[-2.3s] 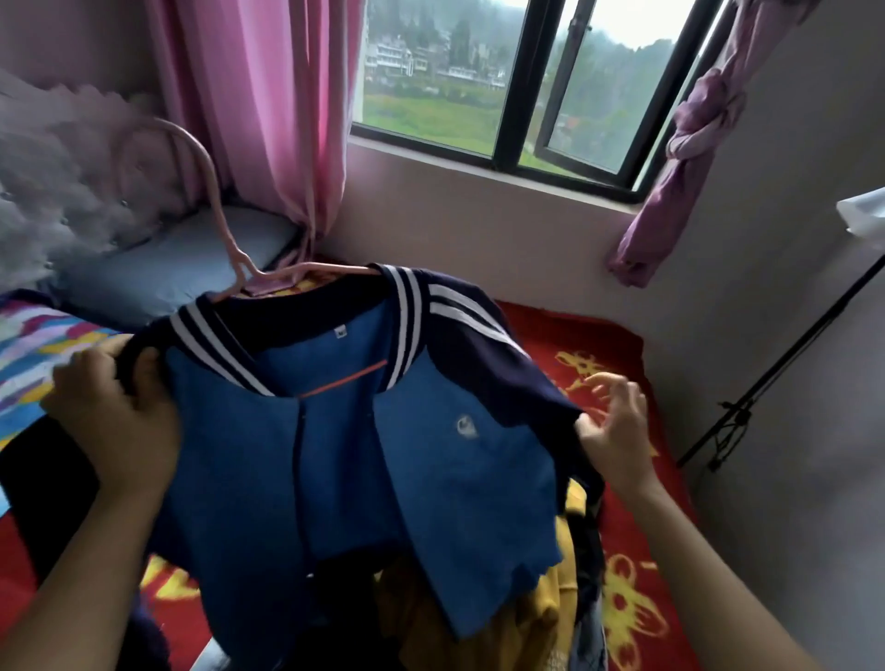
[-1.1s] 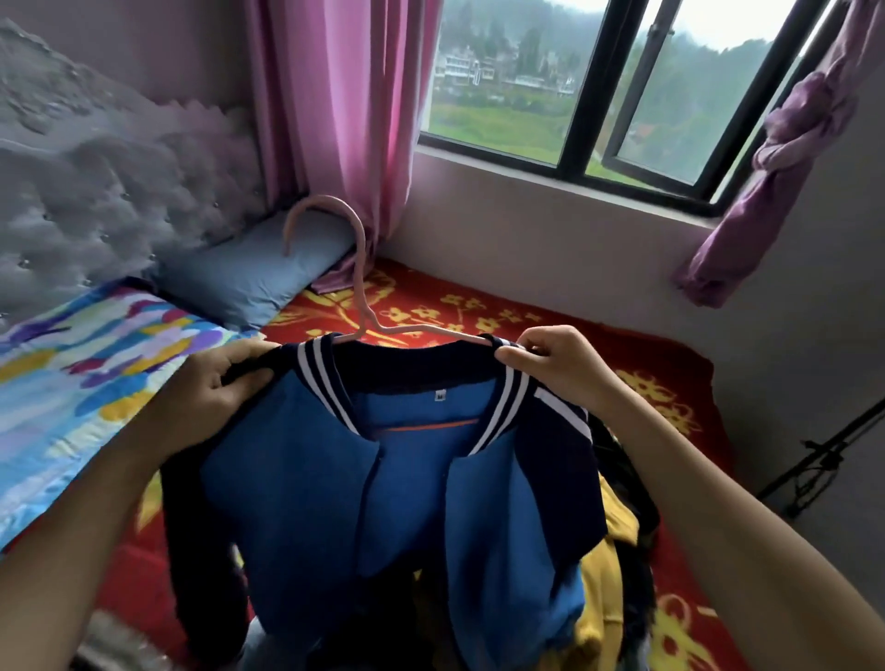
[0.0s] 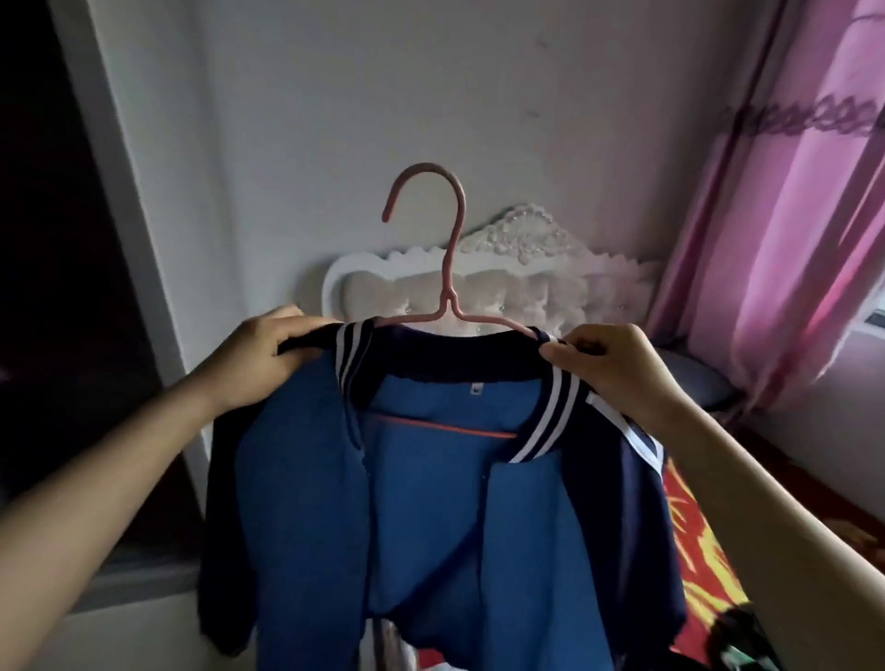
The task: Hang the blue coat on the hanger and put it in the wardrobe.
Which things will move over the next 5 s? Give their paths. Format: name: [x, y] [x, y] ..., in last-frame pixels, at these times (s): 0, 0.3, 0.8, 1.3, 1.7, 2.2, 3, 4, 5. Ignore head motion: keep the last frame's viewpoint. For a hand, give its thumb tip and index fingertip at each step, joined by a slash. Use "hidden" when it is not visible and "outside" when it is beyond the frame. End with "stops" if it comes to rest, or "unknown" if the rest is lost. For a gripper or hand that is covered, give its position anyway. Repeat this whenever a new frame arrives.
blue jacket with navy striped sleeves: [436, 505] [319, 530] [26, 559] outside outside outside [12, 277] outside outside
pink hanger: [448, 307] [333, 330] [33, 348] outside outside outside [39, 209] outside outside
left hand: [318, 347]/[352, 319] [169, 382]/[214, 349] outside outside outside outside outside outside outside
right hand: [537, 349]/[564, 373] [414, 362]/[437, 376] [119, 374]/[165, 381] outside outside outside [19, 219]/[18, 226] outside outside

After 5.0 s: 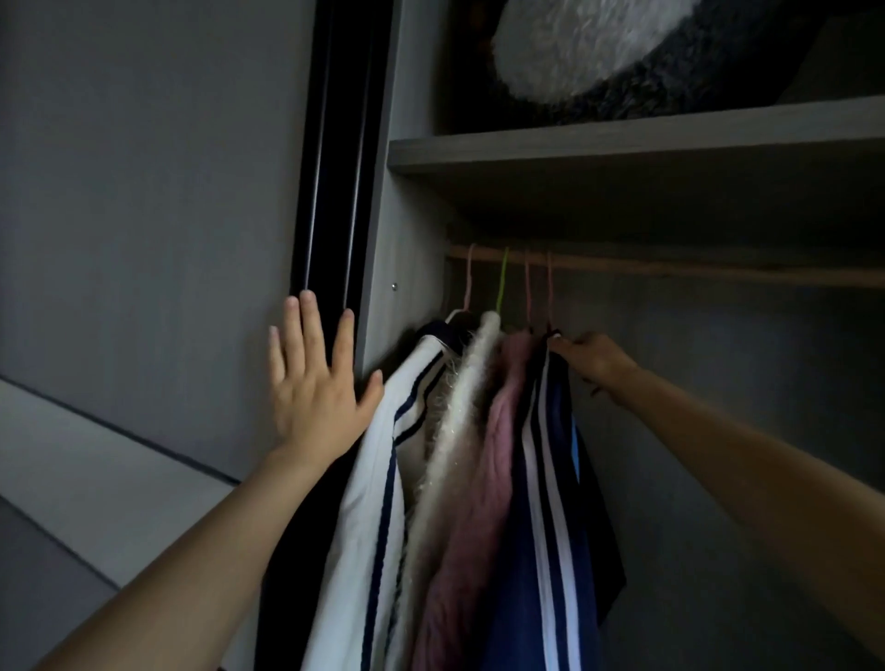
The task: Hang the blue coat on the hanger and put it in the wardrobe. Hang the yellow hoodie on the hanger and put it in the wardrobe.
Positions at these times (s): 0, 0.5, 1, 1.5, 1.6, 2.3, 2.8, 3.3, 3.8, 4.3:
blue jacket with navy striped sleeves: [553, 512] [554, 492] [554, 492] [554, 492] [554, 492] [554, 492] hidden hidden hidden hidden
left hand: [372, 364]/[339, 305] [600, 433]/[578, 385] [733, 516]/[707, 465] [711, 509]/[685, 463] [714, 515]/[684, 467] outside unknown
right hand: [549, 339]/[559, 362] [821, 450]/[842, 432] outside outside outside unknown

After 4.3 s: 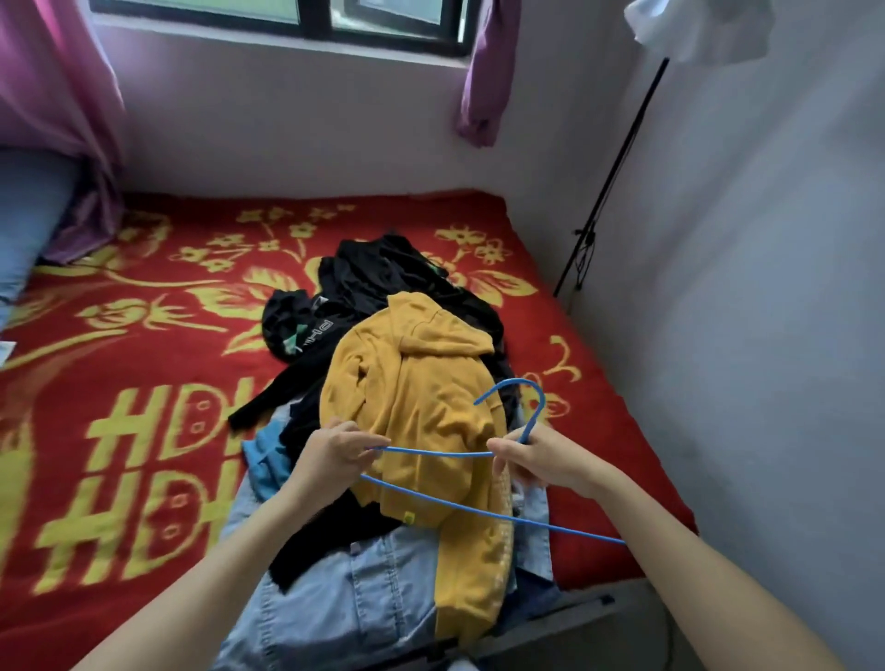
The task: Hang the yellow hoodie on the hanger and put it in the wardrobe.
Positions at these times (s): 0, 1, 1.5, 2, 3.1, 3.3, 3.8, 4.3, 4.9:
yellow hoodie: [415, 408] [422, 403] [413, 424] [421, 402] [470, 401] [486, 421] [486, 431] [461, 445] [477, 434]
blue wire hanger: [505, 459] [511, 324] [491, 342] [495, 330] [513, 288] [528, 319] [536, 333] [559, 344] [580, 379]
left hand: [374, 462]/[388, 446] [374, 389]/[360, 380] [348, 398]/[339, 393] [378, 382]/[373, 376] [419, 335]/[397, 303] [441, 378]/[424, 335] [488, 398]/[499, 375] [463, 408]/[467, 401] [512, 353]/[509, 347]
right hand: [483, 440]/[495, 477] [488, 319]/[498, 323] [461, 346]/[480, 349] [478, 355]/[487, 340] [530, 335]/[545, 316] [549, 358]/[560, 338] [557, 369]/[571, 347] [539, 376]/[559, 381] [541, 406]/[549, 402]

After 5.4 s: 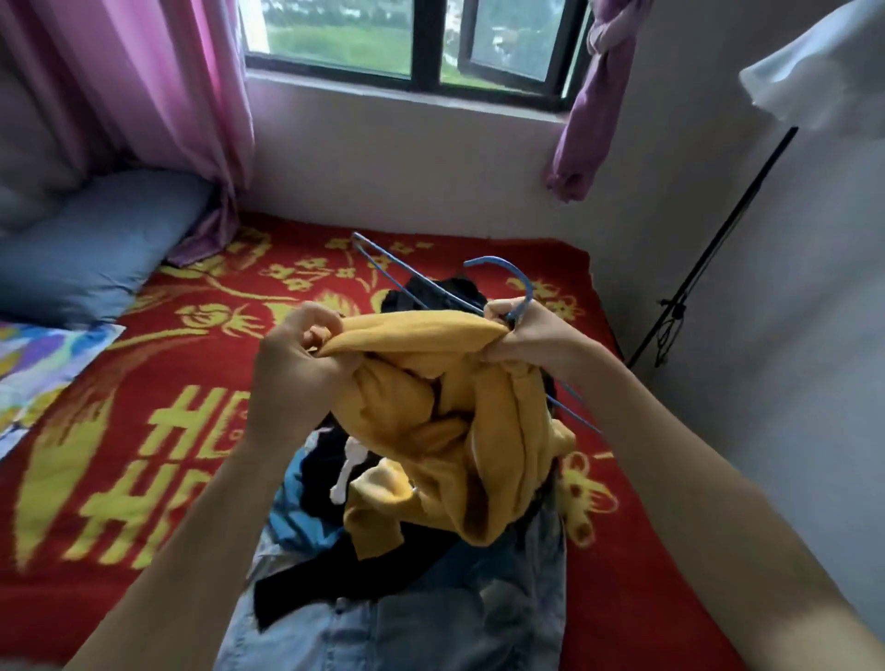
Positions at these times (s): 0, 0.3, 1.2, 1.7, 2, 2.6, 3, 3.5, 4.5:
yellow hoodie: [442, 415] [397, 486] [409, 480] [401, 424] [422, 371] [456, 528] [475, 538] [484, 539] [461, 560]
blue wire hanger: [477, 307] [436, 382] [490, 484] [553, 288] [664, 176] [584, 478] [591, 490] [603, 480] [580, 494]
left hand: [363, 343]/[353, 337] [321, 419]/[310, 418] [344, 412]/[333, 409] [250, 380]/[235, 372] unknown
right hand: [479, 362]/[501, 341] [405, 422]/[427, 409] [465, 532]/[465, 528] [511, 332]/[557, 328] [582, 182]/[623, 176] [544, 438]/[563, 432] [554, 465]/[582, 448] [589, 509]/[614, 484] [587, 472]/[589, 490]

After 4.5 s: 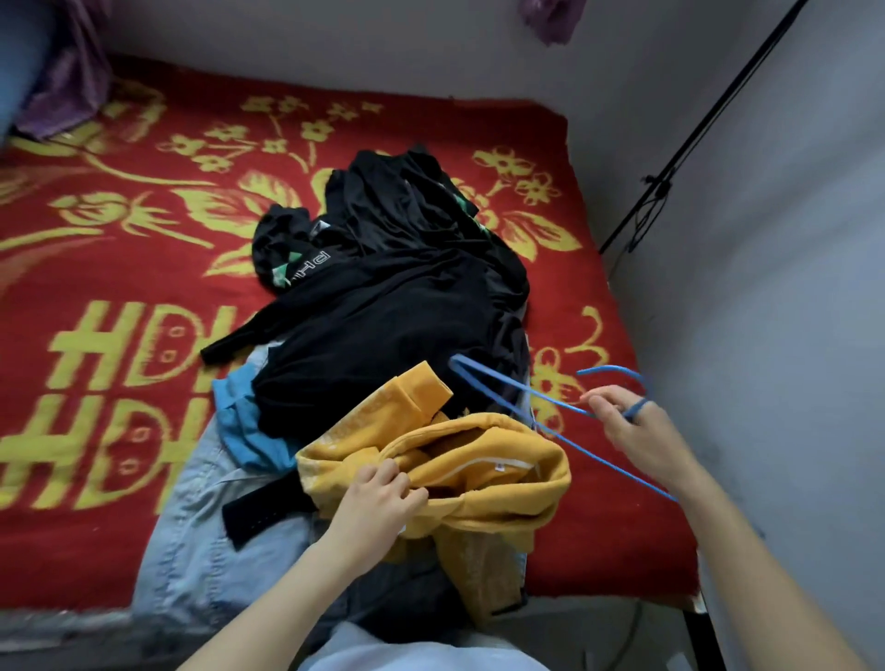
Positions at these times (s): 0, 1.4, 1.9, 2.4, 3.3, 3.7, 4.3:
yellow hoodie: [442, 484] [435, 500] [419, 511] [413, 459] [392, 490] [421, 508] [417, 509]
blue wire hanger: [574, 418] [511, 479] [485, 477] [447, 279] [264, 335] [416, 347] [423, 321]
left hand: [399, 533]/[416, 510] [439, 461]/[432, 429] [435, 476]/[430, 456] [392, 325]/[400, 290] [195, 420]/[218, 334] [328, 411]/[356, 350] [345, 386]/[358, 335]
right hand: [582, 395]/[585, 415] [530, 428]/[511, 474] [503, 417]/[494, 455] [499, 462]/[488, 437] [589, 461]/[612, 451] [508, 444]/[526, 422] [422, 328]/[477, 344]

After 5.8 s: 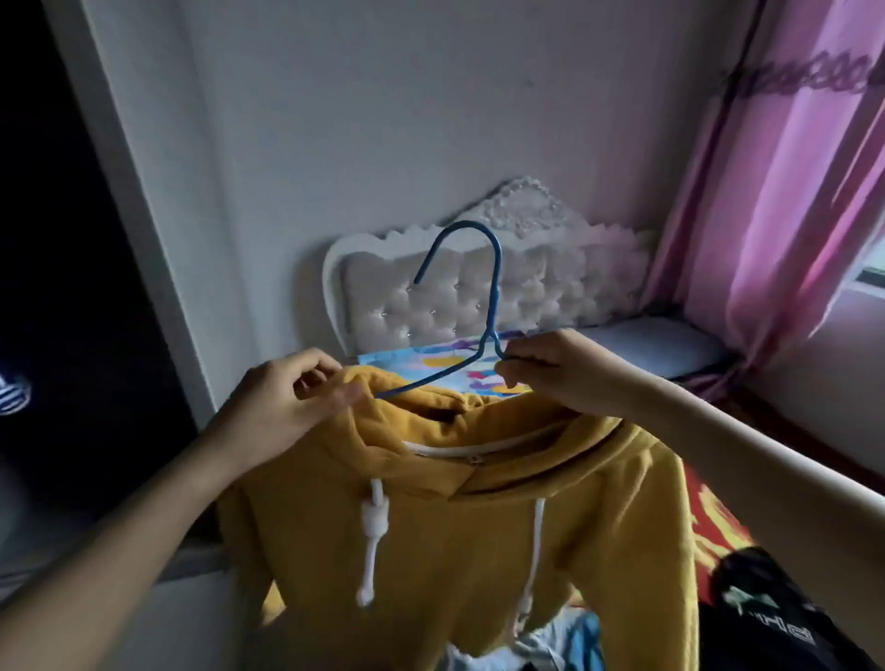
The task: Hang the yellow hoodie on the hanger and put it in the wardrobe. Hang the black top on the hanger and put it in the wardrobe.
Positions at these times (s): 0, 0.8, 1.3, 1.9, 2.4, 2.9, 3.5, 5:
yellow hoodie: [463, 526] [26, 447] [27, 338] outside outside outside outside outside
blue wire hanger: [488, 353] outside outside outside outside outside outside outside
left hand: [365, 390]/[355, 376] outside outside outside outside outside outside [15, 157]/[24, 157]
right hand: [493, 364]/[515, 387] outside outside outside outside outside outside [100, 121]/[112, 114]

